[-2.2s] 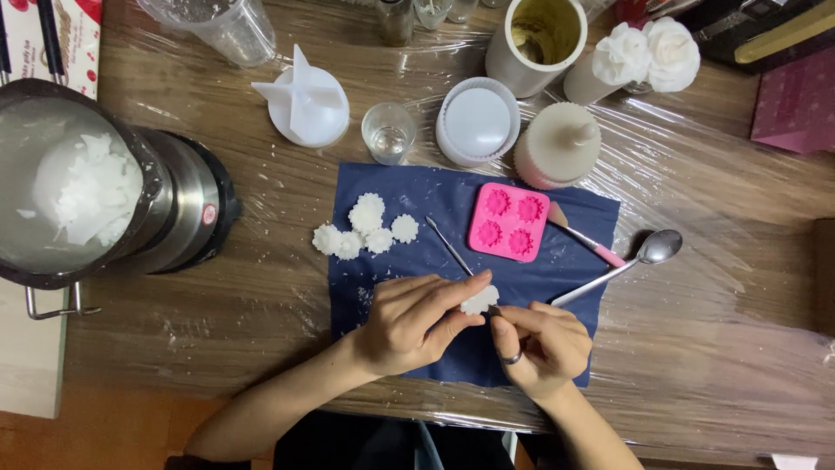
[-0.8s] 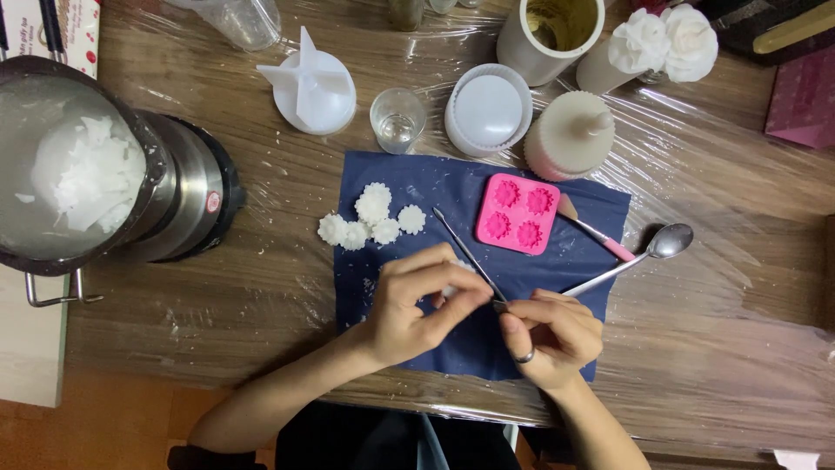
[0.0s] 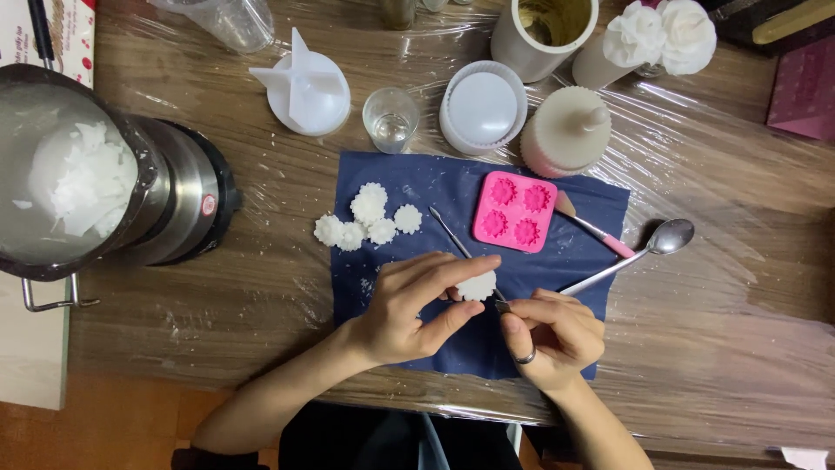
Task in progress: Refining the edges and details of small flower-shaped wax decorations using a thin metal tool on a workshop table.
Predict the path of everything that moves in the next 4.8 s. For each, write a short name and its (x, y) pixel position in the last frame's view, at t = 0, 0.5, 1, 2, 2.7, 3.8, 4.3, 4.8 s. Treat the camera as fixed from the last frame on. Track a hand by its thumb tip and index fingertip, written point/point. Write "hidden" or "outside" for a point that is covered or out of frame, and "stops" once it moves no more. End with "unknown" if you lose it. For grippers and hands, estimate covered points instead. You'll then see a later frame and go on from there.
white wax flower: (476, 283) (483, 287) (478, 279) (481, 291) (480, 285) (436, 254) (414, 298) (404, 291)
small metal blade: (502, 307) (504, 302) (497, 303) (498, 299) (495, 293) hidden hidden (524, 369)
left hand: (482, 302)/(491, 264) (490, 310)/(492, 266) (488, 302)/(487, 259) (488, 303)/(486, 274) (488, 299)/(491, 265) (440, 263)/(444, 241) (425, 307)/(426, 280) (409, 303)/(418, 274)
right hand: (508, 315)/(510, 307) (510, 312)/(513, 305) (505, 313)/(509, 305) (501, 307)/(504, 303) (500, 302)/(499, 301) (570, 373)/(561, 379) (521, 377)/(521, 385) (530, 379)/(525, 375)

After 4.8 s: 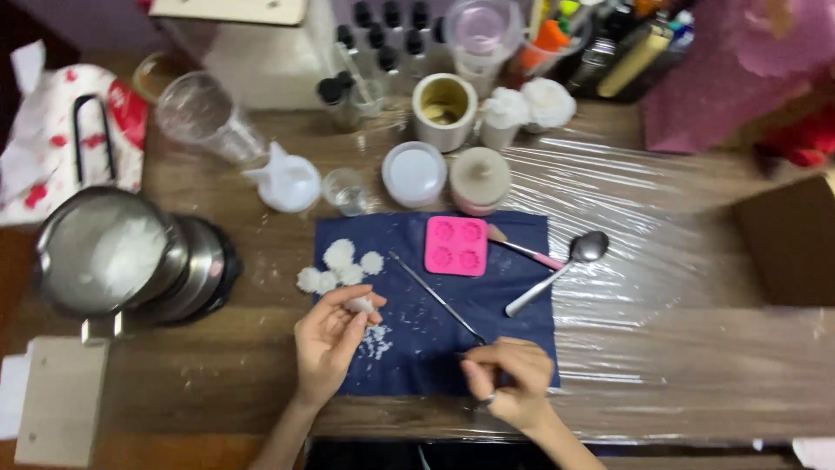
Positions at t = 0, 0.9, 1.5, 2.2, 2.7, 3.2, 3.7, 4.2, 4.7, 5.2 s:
white wax flower: (360, 304) (343, 311) (396, 292) (389, 277) (373, 271) (374, 269) (376, 278) (377, 272) (374, 268) (371, 272)
small metal blade: (462, 355) (561, 342) (528, 318) (458, 267) (436, 280) (424, 292) (419, 292) (421, 288) (437, 288) (429, 303)
left hand: (364, 313)/(370, 291) (341, 301)/(353, 295) (414, 314)/(398, 271) (422, 293)/(381, 254) (405, 282)/(376, 236) (396, 297)/(367, 244) (403, 305)/(363, 256) (401, 299)/(369, 251) (389, 291)/(366, 246) (394, 301)/(356, 251)
right hand: (465, 360)/(466, 362) (562, 345)/(559, 360) (491, 310)/(488, 318) (466, 261)/(472, 256) (445, 275)/(444, 268) (428, 296)/(435, 289) (423, 299)/(430, 290) (425, 298)/(433, 294) (449, 292)/(452, 295) (438, 304)/(440, 289)

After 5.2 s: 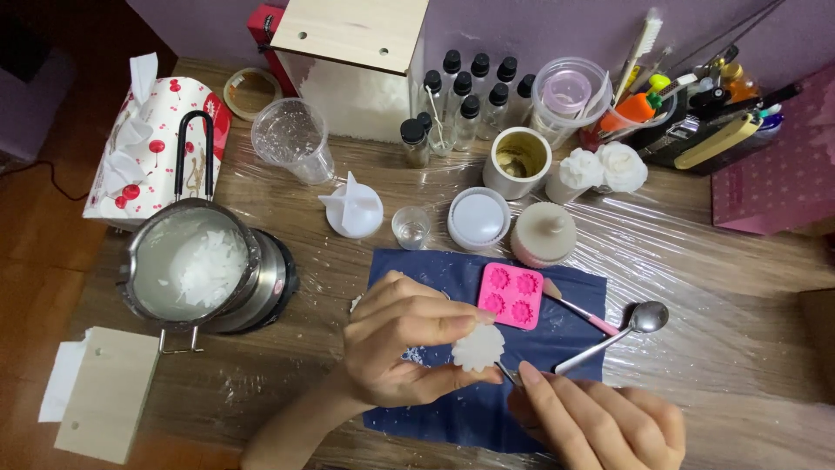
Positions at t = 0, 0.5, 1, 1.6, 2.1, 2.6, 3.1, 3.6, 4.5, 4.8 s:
small metal blade: (515, 375) (508, 372) (504, 369) (504, 363) (505, 362) (509, 364) (515, 366) (511, 356) (527, 364) (523, 362)
left hand: (498, 378)/(470, 325) (497, 381)/(471, 327) (497, 382)/(470, 324) (499, 381)/(476, 331) (504, 380)/(477, 334) (503, 367)/(470, 316) (499, 380)/(480, 323) (501, 375)/(482, 319) (492, 374)/(493, 313) (491, 376)/(489, 312)

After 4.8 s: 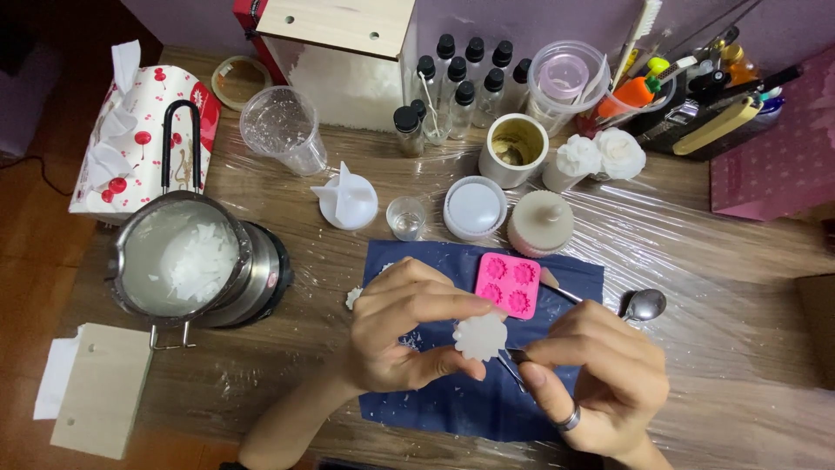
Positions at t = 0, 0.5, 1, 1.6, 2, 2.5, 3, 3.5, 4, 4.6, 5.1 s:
white wax flower: (480, 336) (485, 342) (488, 341) (472, 325) (477, 345) (478, 344) (477, 352) (480, 359) (483, 354) (470, 342) (475, 345)
small metal blade: (517, 355) (512, 351) (509, 346) (512, 340) (515, 335) (508, 360) (503, 367) (503, 366) (504, 360) (524, 367) (504, 364)
left hand: (483, 371)/(481, 305) (491, 378)/(485, 315) (492, 378)/(490, 317) (481, 358)/(469, 298) (489, 381)/(469, 320) (493, 382)/(468, 321) (486, 386)/(477, 325) (494, 395)/(473, 338) (498, 393)/(474, 337) (475, 381)/(467, 318) (485, 389)/(469, 320)
right hand: (525, 365)/(527, 361) (520, 361)/(520, 355) (516, 358)/(517, 354) (529, 351)/(534, 336) (518, 346)/(528, 335) (518, 362)/(528, 358) (529, 372)/(521, 359) (541, 367)/(524, 357) (542, 371)/(523, 348) (528, 373)/(532, 359) (521, 367)/(520, 356)

